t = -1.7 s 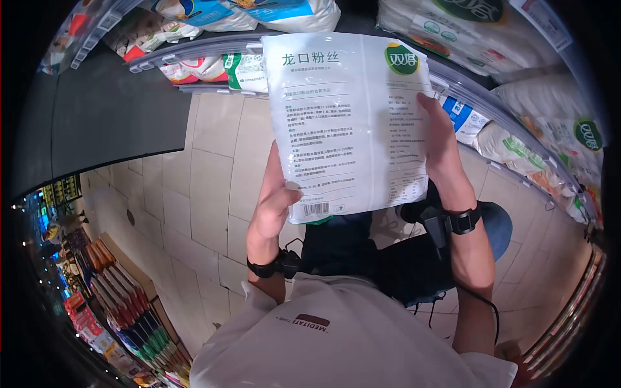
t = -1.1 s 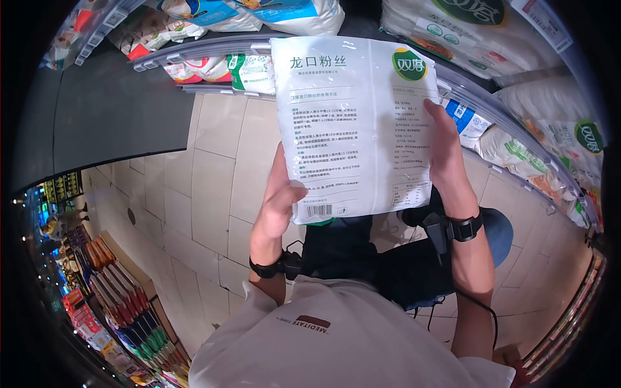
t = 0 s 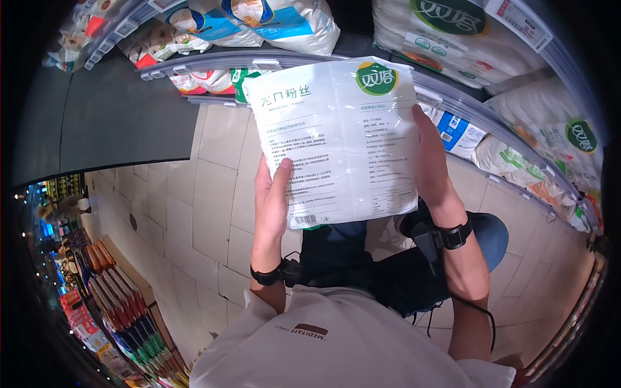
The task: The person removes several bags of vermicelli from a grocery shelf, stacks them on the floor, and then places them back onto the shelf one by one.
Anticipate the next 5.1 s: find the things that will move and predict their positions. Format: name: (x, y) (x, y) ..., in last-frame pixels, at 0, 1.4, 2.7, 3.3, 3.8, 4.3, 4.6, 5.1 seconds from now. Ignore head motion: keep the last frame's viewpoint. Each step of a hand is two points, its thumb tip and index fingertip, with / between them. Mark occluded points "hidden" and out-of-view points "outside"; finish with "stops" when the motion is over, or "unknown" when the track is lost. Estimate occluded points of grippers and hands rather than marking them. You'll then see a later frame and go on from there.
left hand: (285, 160)/(287, 140) (266, 160)/(287, 146) (300, 173)/(294, 146) (294, 172)/(290, 148) (292, 174)/(290, 150) stops
right hand: (415, 109)/(389, 107) (416, 109)/(390, 110) (415, 108)/(394, 109) (407, 109)/(384, 108) (404, 109)/(381, 110) stops

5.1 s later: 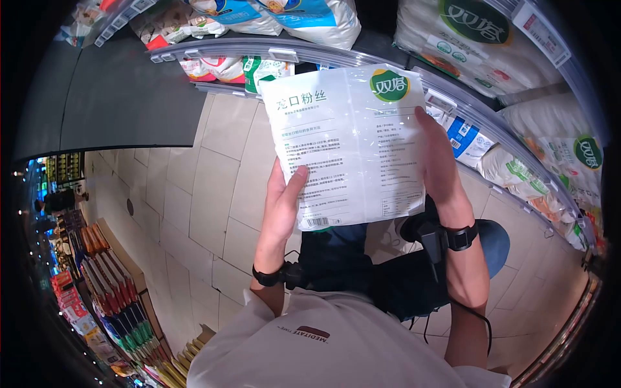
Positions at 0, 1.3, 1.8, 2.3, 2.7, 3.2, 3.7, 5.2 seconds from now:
white and green vermicelli bag: (349, 146) (352, 157) (346, 154) (342, 156) (342, 151) (331, 155) (336, 151) (401, 227)
left hand: (303, 168)/(303, 145) (285, 165)/(303, 156) (311, 175)/(308, 144) (335, 210)/(316, 148) (320, 196)/(303, 164) (318, 186)/(298, 160) (324, 183)/(304, 156) (373, 180)/(379, 168)
right hand: (419, 110)/(395, 111) (406, 114)/(393, 122) (375, 126)/(391, 107) (368, 148)/(372, 119) (410, 125)/(401, 113) (431, 135)/(410, 122) (432, 132)/(414, 117) (456, 259)/(454, 221)

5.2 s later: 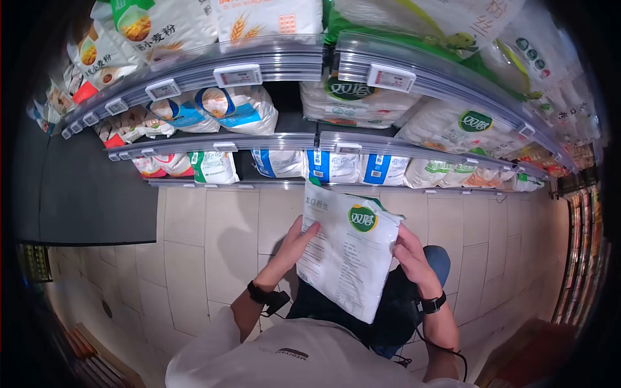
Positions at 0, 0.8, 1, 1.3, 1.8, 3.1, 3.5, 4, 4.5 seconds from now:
white and green vermicelli bag: (347, 247) (398, 269) (374, 259) (354, 257) (363, 251) (366, 249) (363, 252) (366, 252) (347, 247)
white and green vermicelli bag: (354, 101) (354, 101) (354, 101) (354, 101) (354, 101) (359, 130) (349, 163) (386, 188) (413, 253)
left hand: (316, 224)/(318, 215) (396, 232)/(401, 228) (367, 246)/(382, 246) (329, 247)/(330, 250) (341, 226)/(331, 224) (346, 224)/(335, 220) (345, 226)/(332, 221) (345, 226)/(333, 217) (346, 232)/(340, 220)
right hand: (391, 247)/(380, 225) (394, 213)/(387, 204) (368, 209)/(367, 211) (343, 214)/(353, 219) (367, 208)/(366, 192) (382, 149)/(388, 126) (389, 180)/(385, 172) (440, 177)/(440, 164) (406, 191)/(390, 187)

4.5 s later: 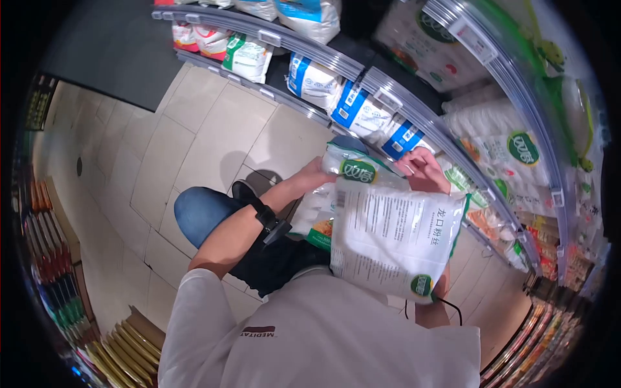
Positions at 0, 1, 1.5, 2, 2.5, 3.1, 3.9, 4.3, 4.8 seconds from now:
white and green vermicelli bag: (396, 239) (381, 216) (367, 208) (363, 207) (360, 207) (364, 199) (374, 194) (375, 196) (364, 199)
left hand: (342, 178)/(342, 164) (353, 171)/(349, 160) (351, 192)/(353, 155) (342, 184)/(342, 165) (348, 164)/(352, 171) (350, 165)/(351, 175) (338, 149)/(354, 159) (334, 152)/(349, 163) (322, 155)/(339, 163)
right hand: (428, 167)/(414, 154) (423, 190)/(417, 174) (417, 179)/(426, 151) (395, 231)/(398, 216) (409, 214)/(396, 206) (398, 223)/(399, 206) (391, 242)/(409, 212) (389, 244)/(407, 212) (382, 250)/(399, 217)

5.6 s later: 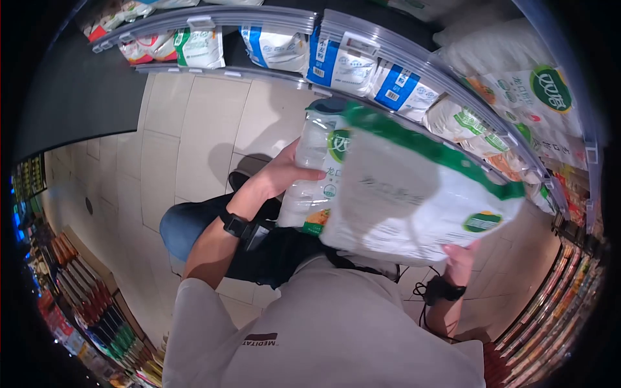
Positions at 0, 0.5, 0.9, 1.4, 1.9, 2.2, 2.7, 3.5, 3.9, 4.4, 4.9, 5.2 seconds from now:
white and green vermicelli bag: (322, 173) (355, 182) (272, 126) (187, 161) (193, 182) (197, 187) (208, 178) (328, 160) (320, 122) (338, 121) (341, 124) (343, 124)
white and green vermicelli bag: (417, 194) (500, 218) (499, 215) (466, 179) (450, 171) (443, 173) (447, 173) (418, 183) (352, 179) (352, 186) (347, 191) (346, 192)
left hand: (321, 179)/(325, 142) (321, 187)/(327, 147) (216, 113)/(257, 92) (216, 116)/(289, 127) (257, 132)/(324, 151) (270, 137)/(331, 157) (263, 126)/(310, 135) (296, 137)/(296, 138) (301, 147)/(298, 136) (300, 155)/(294, 133) (302, 157)/(302, 146) (298, 151)/(300, 140)
right hand: (443, 247)/(457, 211) (512, 266)/(510, 232) (506, 255)/(504, 224) (481, 228)/(485, 204) (483, 214)/(469, 182) (482, 216)/(468, 185) (480, 220)/(473, 187) (468, 216)/(464, 183) (392, 190)/(395, 160) (387, 210)/(401, 170) (385, 215)/(401, 170) (385, 220)/(399, 175)

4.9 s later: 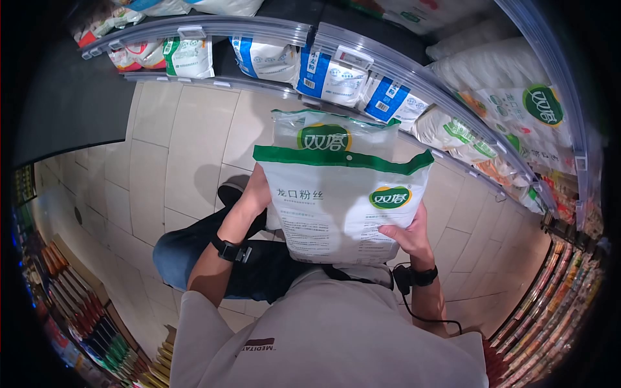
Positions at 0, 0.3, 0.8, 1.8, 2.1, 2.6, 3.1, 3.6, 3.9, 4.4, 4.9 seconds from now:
white and green vermicelli bag: (333, 139) (335, 138) (328, 137) (223, 136) (226, 136) (200, 122) (225, 137) (319, 168) (329, 168) (341, 173) (338, 174)
white and green vermicelli bag: (340, 206) (339, 207) (339, 203) (437, 199) (452, 193) (362, 175) (350, 186) (387, 168) (397, 178) hidden hidden
left hand: (295, 173)/(294, 161) (291, 166)/(291, 154) (294, 166)/(296, 158) (206, 159)/(193, 128) (178, 165)/(177, 131) (128, 190)/(135, 142) (173, 181)/(175, 140) (289, 174)/(290, 157) (296, 177)/(300, 161) (308, 176)/(314, 163) (309, 182)/(311, 157)
right hand: (378, 229)/(392, 184) (378, 233)/(391, 189) (377, 228)/(388, 187) (461, 229)/(479, 207) (457, 221)/(489, 190) (318, 221)/(325, 174) (346, 184)/(368, 136) (387, 172)/(384, 166) (396, 167)/(389, 157) (387, 190)/(395, 150) (389, 184)/(410, 145)

